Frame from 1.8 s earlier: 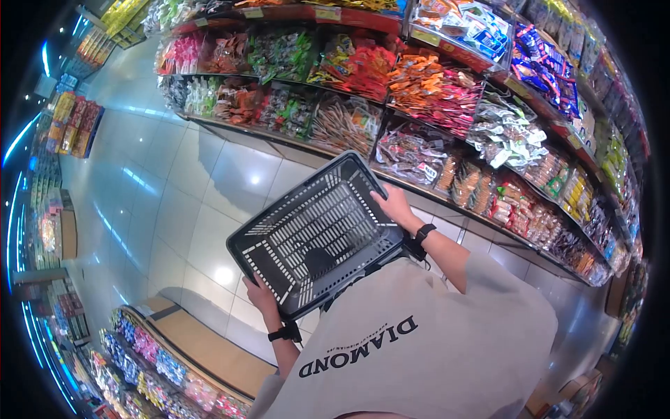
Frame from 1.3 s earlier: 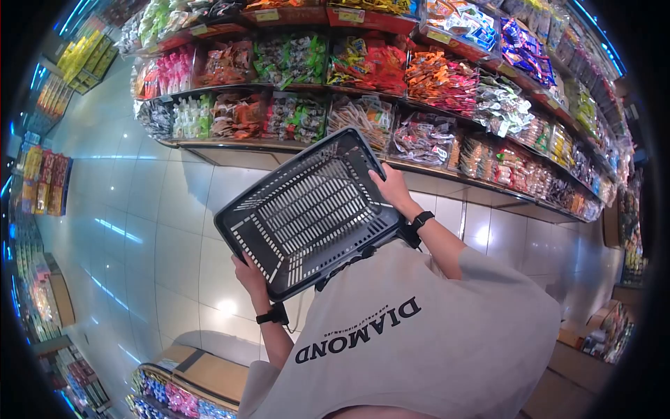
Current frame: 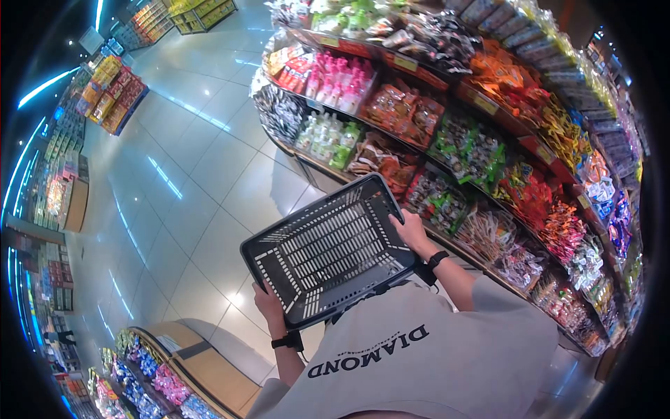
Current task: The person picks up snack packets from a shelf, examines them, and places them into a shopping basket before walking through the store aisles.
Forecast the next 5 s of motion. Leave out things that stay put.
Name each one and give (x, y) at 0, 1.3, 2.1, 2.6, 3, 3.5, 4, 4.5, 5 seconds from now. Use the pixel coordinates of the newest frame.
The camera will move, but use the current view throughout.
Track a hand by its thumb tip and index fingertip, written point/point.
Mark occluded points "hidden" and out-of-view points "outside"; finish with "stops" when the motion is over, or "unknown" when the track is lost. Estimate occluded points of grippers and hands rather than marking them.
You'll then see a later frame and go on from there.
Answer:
dark gray shopping basket: (328, 251) (202, 166) (179, 111) (186, 79) (205, 47) (243, 13) outside outside outside
left hand: (264, 280)/(261, 284) (164, 202)/(165, 208) (148, 132)/(149, 139) (158, 93)/(157, 99) (179, 56)/(178, 61) (225, 14)/(225, 17) outside outside outside
right hand: (391, 217)/(397, 217) (234, 131)/(246, 133) (201, 89)/(209, 92) (206, 62)/(212, 67) (226, 35)/(230, 40) (259, 9)/(262, 15) outside/(300, 2) outside outside

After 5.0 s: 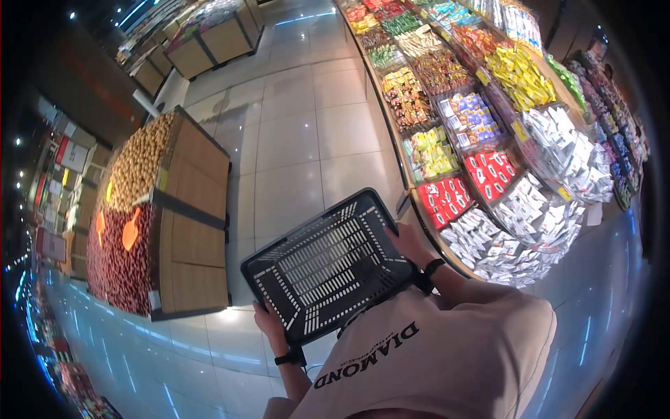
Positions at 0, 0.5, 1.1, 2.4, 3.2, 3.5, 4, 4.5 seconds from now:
dark gray shopping basket: (326, 266) (288, 155) (274, 84) (317, 51) (324, 64) (323, 65) (314, 56) (303, 45)
left hand: (264, 300)/(260, 301) (231, 182)/(227, 186) (230, 93)/(227, 96) (299, 40)/(299, 41) (317, 48)/(316, 48) (314, 49)/(313, 49) (298, 44)/(297, 45) (278, 43)/(277, 44)
right hand: (383, 229)/(393, 233) (334, 129)/(345, 138) (310, 73)/(318, 81) (339, 56)/(341, 63) (338, 79)/(338, 86) (340, 81)/(339, 87) (337, 66)/(338, 71) (328, 43)/(332, 48)

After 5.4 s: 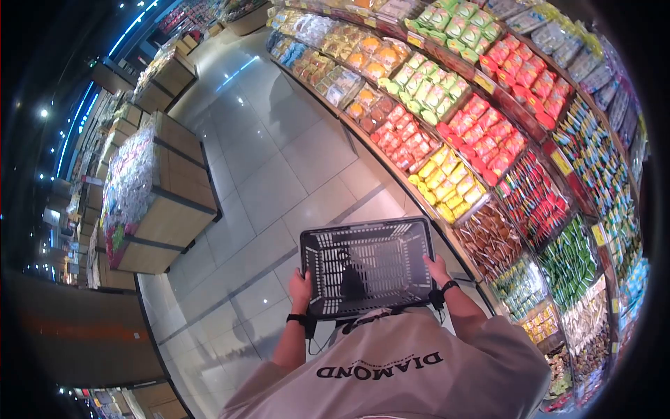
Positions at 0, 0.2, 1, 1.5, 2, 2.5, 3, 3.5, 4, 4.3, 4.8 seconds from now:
dark gray shopping basket: (367, 268) (362, 247) (279, 208) (252, 235) (241, 287) (291, 370) outside outside outside outside hidden
left hand: (308, 268)/(300, 269) (304, 246)/(297, 248) (243, 243)/(244, 251) (250, 274)/(255, 282) (259, 327)/(267, 330) (334, 368)/(345, 360) (373, 412)/(378, 402) outside outside outside unknown
right hand: (423, 255)/(426, 258) (418, 239)/(420, 243) (306, 172)/(313, 168) (250, 196)/(254, 195) (220, 254)/(223, 251) (253, 372)/(253, 370) outside outside outside outside unknown

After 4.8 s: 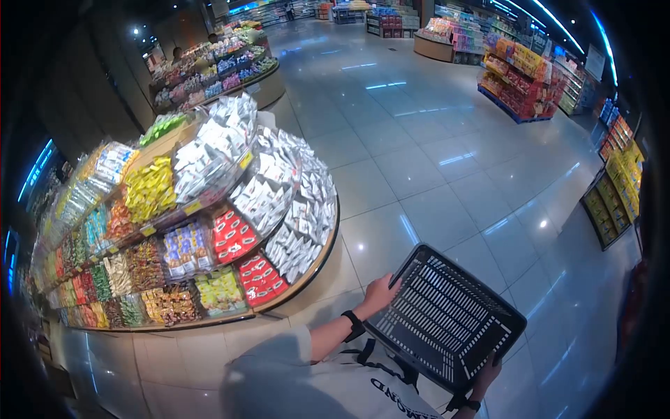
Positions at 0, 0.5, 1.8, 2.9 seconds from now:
dark gray shopping basket: (444, 318) (450, 188) (319, 79) (246, 70)
left hand: (400, 280)/(391, 281) (402, 173)/(395, 179) (298, 90)/(295, 92) (230, 77)/(229, 79)
right hand: (492, 353)/(491, 351) (497, 199)/(495, 202) (338, 69)/(340, 71) (263, 63)/(265, 64)

